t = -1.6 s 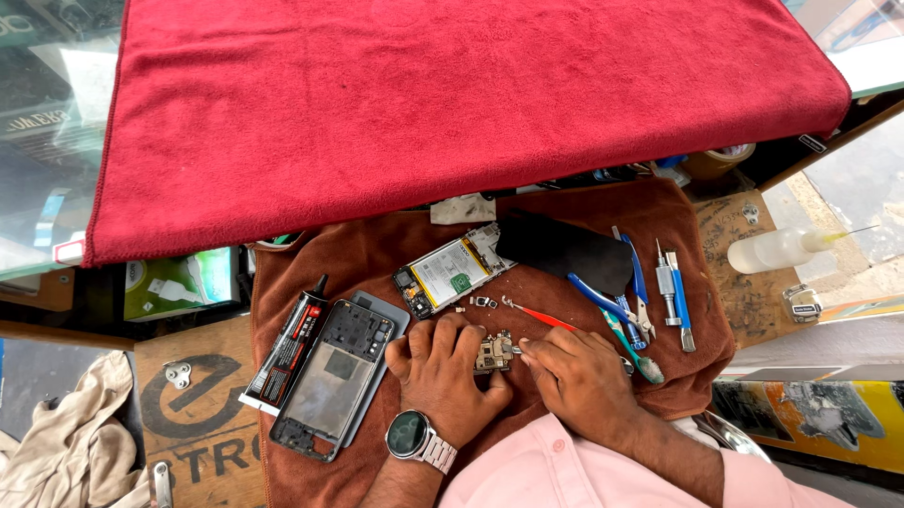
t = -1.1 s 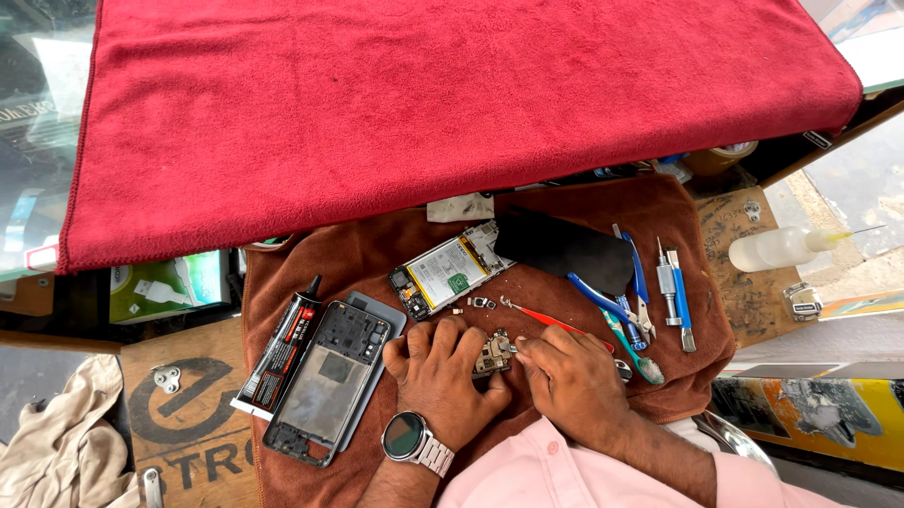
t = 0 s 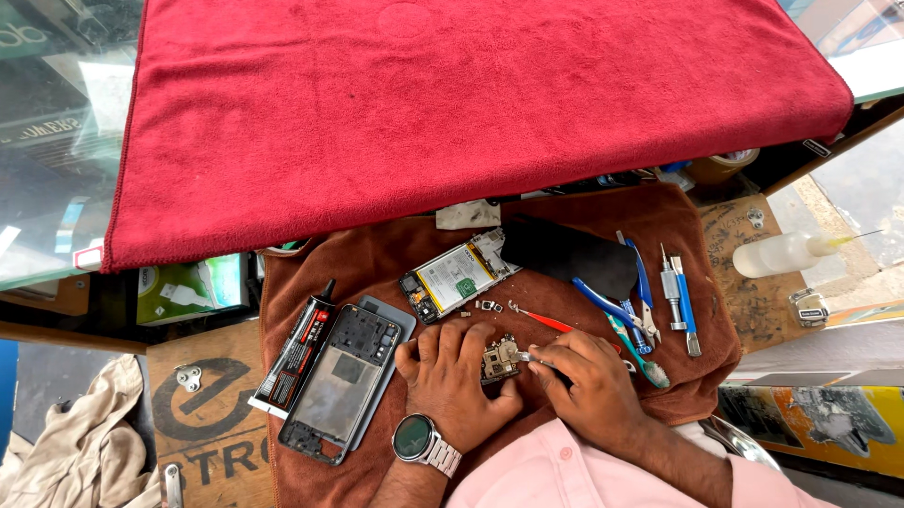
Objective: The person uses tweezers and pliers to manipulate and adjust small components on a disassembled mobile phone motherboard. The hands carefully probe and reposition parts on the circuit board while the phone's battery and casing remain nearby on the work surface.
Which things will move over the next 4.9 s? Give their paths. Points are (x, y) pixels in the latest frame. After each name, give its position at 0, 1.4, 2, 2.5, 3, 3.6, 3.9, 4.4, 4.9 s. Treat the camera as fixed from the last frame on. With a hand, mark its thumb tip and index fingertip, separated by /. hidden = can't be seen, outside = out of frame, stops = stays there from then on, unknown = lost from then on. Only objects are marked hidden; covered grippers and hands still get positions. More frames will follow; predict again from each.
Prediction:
phone motherboard: (499, 360) (493, 359) (505, 360) (517, 363) (508, 376) (502, 359) stops
red tweezers: (547, 322) (547, 322) (547, 322) (547, 322) (547, 322) (565, 328) (588, 316) (558, 361) (552, 357)
silver utility knife: (531, 358) (548, 345) (554, 296) (596, 309) stops
left hand: (508, 386)/(488, 332) (465, 348)/(459, 322) (510, 386)/(500, 344) (512, 381)/(516, 355) (516, 378)/(507, 366) (488, 351)/(488, 316) (493, 358)/(486, 326) (473, 346)/(483, 316) (476, 342)/(490, 321)
right hand: (536, 369)/(535, 352) (545, 354)/(548, 341) (545, 325)/(550, 304) (517, 374)/(524, 360) (574, 359)/(578, 357) (560, 343)/(561, 323) (582, 332)/(584, 321) (555, 378)/(557, 367) (552, 376)/(553, 364)

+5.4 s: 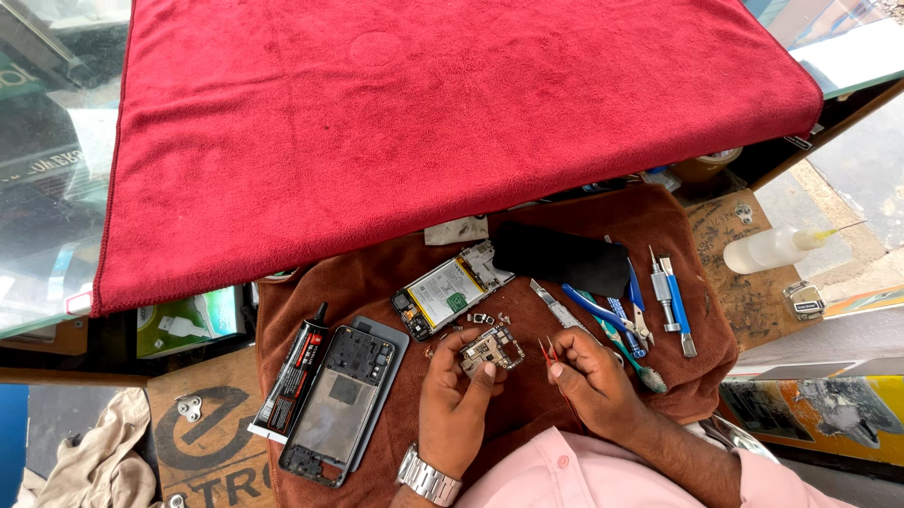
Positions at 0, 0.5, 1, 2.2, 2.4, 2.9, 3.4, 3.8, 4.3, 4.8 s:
phone motherboard: (492, 350) (499, 365) (502, 368) (486, 376) (486, 371) (483, 370) (479, 371) (476, 371) (476, 368) (498, 387)
red tweezers: (552, 358) (548, 361) (545, 362) (528, 363) (526, 362) (525, 364) (525, 365) (525, 365) (528, 371) (531, 364)
left hand: (489, 362)/(477, 330) (494, 378)/(489, 362) (500, 382)/(493, 363) (466, 351)/(474, 332) (463, 351)/(476, 333) (475, 353)/(473, 333) (475, 352)/(477, 335) (472, 352)/(476, 335) (470, 369)/(471, 332) (477, 396)/(495, 362)
right hand: (553, 368)/(553, 365) (547, 373)/(548, 367) (545, 375)/(546, 367) (534, 378)/(531, 363) (533, 378)/(530, 363) (532, 380)/(530, 363) (531, 381)/(530, 365) (531, 382)/(529, 365) (529, 385)/(525, 367) (536, 380)/(535, 363)

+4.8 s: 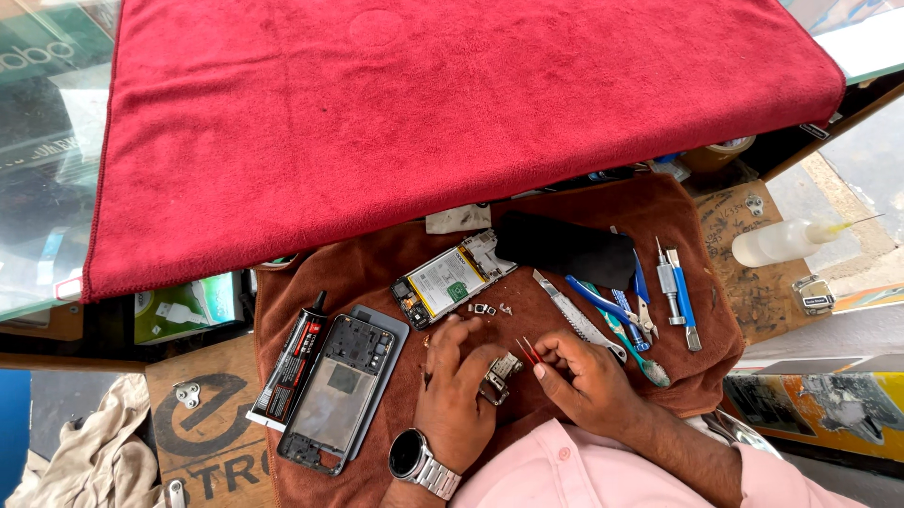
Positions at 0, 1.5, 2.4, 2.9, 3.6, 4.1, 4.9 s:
phone motherboard: (499, 377) (476, 363) (505, 389) (488, 371) (588, 393) (568, 390) (566, 394)
red tweezers: (533, 354) (527, 324) (546, 347) (688, 322) (805, 425) (705, 450) (653, 458)
left hand: (477, 386)/(496, 352) (523, 426)/(533, 402) (500, 400)/(494, 371) (490, 389)/(489, 332) (564, 416)/(586, 340) (566, 398)/(553, 335) (564, 410)/(570, 383)
right hand: (538, 370)/(537, 353) (493, 374)/(488, 368) (548, 368)/(539, 330) (658, 384)/(610, 348) (724, 410)/(738, 375) (697, 464)/(719, 436) (695, 491)/(700, 476)

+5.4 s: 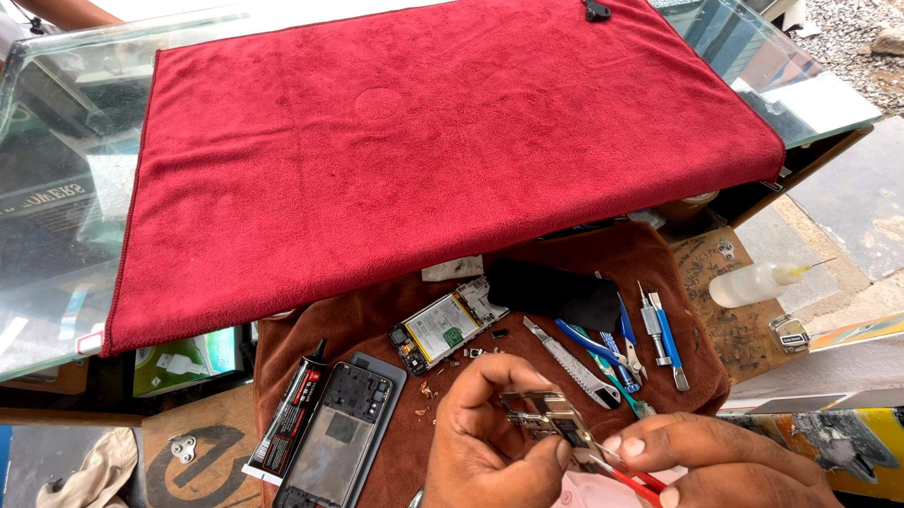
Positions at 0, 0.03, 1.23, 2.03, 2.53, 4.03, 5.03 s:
phone motherboard: (554, 426) (554, 424) (557, 414) (548, 406) (547, 409) (547, 428) (509, 374)
red tweezers: (638, 481) (640, 479) (635, 464) (635, 465) (646, 471) (632, 479) (697, 453)
left hand: (555, 441)/(542, 382) (555, 443)/(545, 382) (553, 439)/(532, 369) (525, 417)/(551, 395) (519, 398)/(541, 382) (524, 443)/(536, 403) (489, 373)/(498, 347)
right hand: (661, 497)/(678, 487) (662, 494)/(677, 486) (660, 503)/(667, 478) (630, 477)/(652, 467) (634, 470)/(661, 460) (639, 495)/(661, 477) (757, 452)/(649, 416)

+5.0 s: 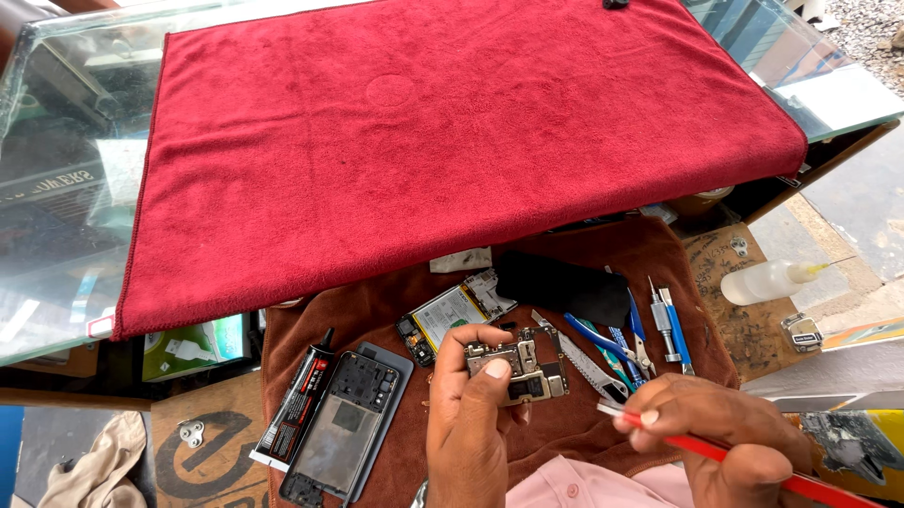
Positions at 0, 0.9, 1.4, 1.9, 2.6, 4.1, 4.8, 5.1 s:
phone motherboard: (518, 368) (475, 356) (470, 369) (474, 383) (496, 393) (535, 397) (545, 401) (545, 400)
red tweezers: (713, 452) (548, 410) stops
blue-handled pliers: (623, 336) (623, 336) (615, 330) (616, 337) (654, 314) (588, 380) stops
left hand: (498, 366)/(507, 341) (482, 359)/(454, 330) (448, 352)/(447, 345) (414, 353)/(454, 359) (444, 364)/(505, 333) (548, 443)/(545, 356) (555, 436)/(556, 361) (551, 434)/(556, 365)
right hand: (774, 451)/(661, 413) (599, 340)/(589, 307) (630, 354)/(649, 335) (653, 359)/(656, 329) (684, 293)/(676, 284) (579, 416)/(610, 340) (575, 416)/(598, 347) (574, 414)/(598, 347)

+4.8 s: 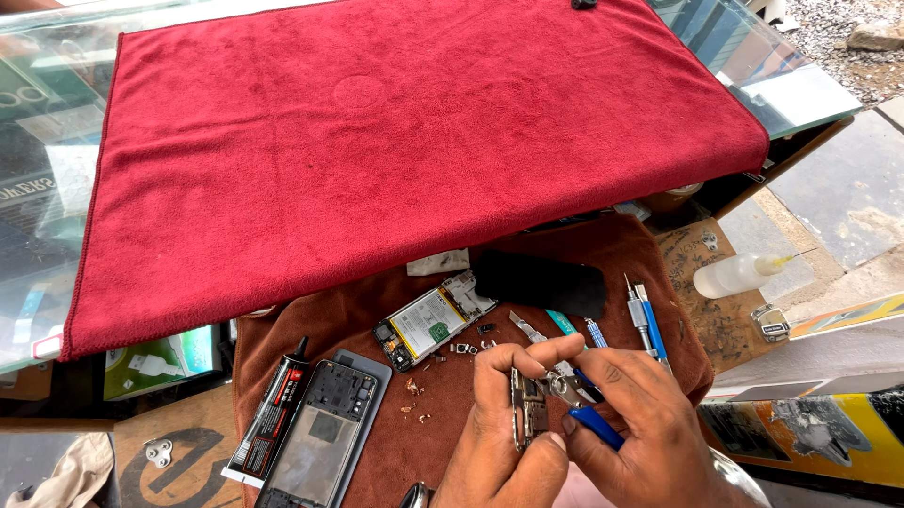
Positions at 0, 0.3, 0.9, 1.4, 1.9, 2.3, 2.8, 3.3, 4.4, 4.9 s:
phone motherboard: (528, 409) (528, 407) (517, 407) (521, 405) (510, 390) (504, 389) (513, 384) (515, 390) (505, 407) (473, 380)
blue-handled pliers: (581, 402) (581, 402) (578, 404) (581, 402) (579, 407) (581, 411) (585, 397) (581, 398) (579, 424) (613, 296)
left hand: (539, 444)/(538, 367) (535, 442)/(539, 371) (520, 439)/(536, 367) (527, 434)/(538, 359) (515, 412)/(532, 335) (510, 413)/(534, 345) (529, 408)/(539, 345) (530, 413)/(537, 352) (504, 409)/(552, 376) (471, 378)/(466, 327)
right hand: (559, 422)/(581, 351) (558, 420)/(581, 350) (562, 421)/(572, 364) (582, 418)/(585, 368) (584, 435)/(559, 389) (576, 444)/(547, 408) (581, 422)/(572, 358) (583, 419)/(572, 367) (575, 457)/(538, 428) (600, 323)/(631, 275)

